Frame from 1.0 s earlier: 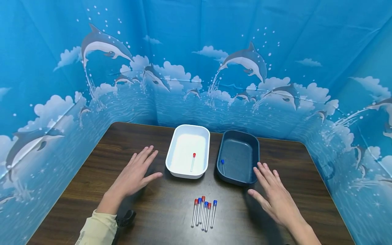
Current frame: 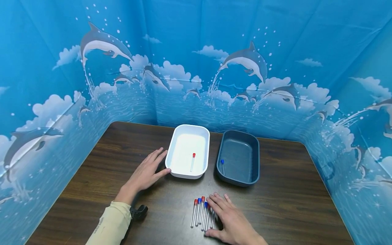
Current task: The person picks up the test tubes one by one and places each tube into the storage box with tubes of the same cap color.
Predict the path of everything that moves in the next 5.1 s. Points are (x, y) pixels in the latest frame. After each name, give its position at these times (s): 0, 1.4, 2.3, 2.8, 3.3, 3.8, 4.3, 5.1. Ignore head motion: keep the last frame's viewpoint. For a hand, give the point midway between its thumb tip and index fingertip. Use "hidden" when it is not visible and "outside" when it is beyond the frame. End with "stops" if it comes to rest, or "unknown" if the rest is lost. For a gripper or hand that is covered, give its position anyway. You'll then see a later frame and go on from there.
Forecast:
red-capped test tube: (208, 216) (208, 216) (209, 196) (203, 178) (197, 165) (194, 161) stops
right hand: (200, 215) (197, 216) (201, 193) (196, 176) (191, 165) (187, 160) stops

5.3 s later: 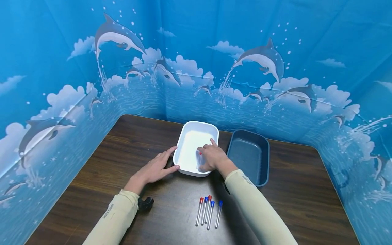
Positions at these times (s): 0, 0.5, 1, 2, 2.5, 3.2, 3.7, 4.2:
right hand: (193, 160) (191, 160) (191, 161) (192, 158) (199, 158) (208, 181) (208, 202) (200, 209)

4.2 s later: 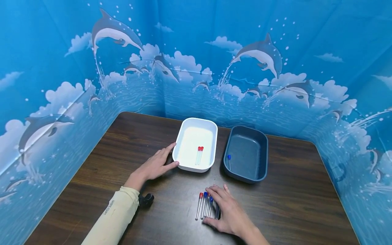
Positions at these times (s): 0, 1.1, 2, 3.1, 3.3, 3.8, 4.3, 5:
red-capped test tube: (207, 204) (207, 205) (209, 202) (214, 168) (210, 164) (204, 157) (201, 155) (199, 155)
right hand: (199, 204) (198, 204) (201, 200) (208, 166) (204, 162) (199, 155) (195, 153) (191, 152)

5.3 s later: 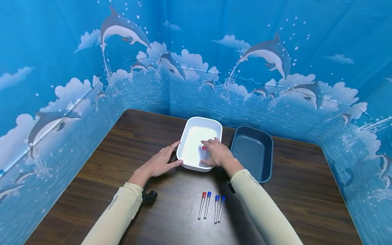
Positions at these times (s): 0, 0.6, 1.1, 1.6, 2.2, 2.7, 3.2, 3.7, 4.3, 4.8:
right hand: (196, 152) (195, 153) (193, 154) (193, 154) (193, 154) (195, 153) (197, 152) (201, 152) (209, 162) (205, 181)

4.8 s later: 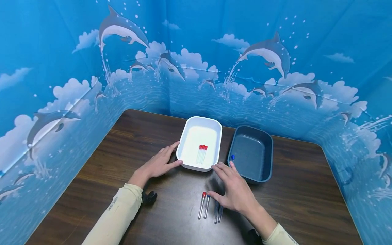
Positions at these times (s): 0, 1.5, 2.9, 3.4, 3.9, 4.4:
red-capped test tube: (202, 205) (202, 207) (205, 194) (211, 172) (209, 157) (206, 153)
right hand: (205, 181) (193, 206) (199, 191) (204, 169) (203, 156) (200, 151)

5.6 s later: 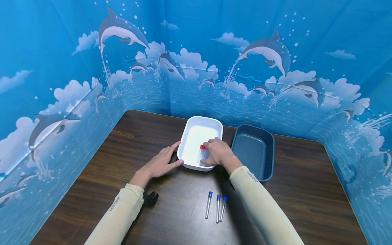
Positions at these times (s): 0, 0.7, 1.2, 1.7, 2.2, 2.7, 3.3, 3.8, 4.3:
right hand: (198, 153) (197, 154) (196, 154) (196, 154) (197, 155) (196, 154) (200, 149) (208, 152) (224, 168)

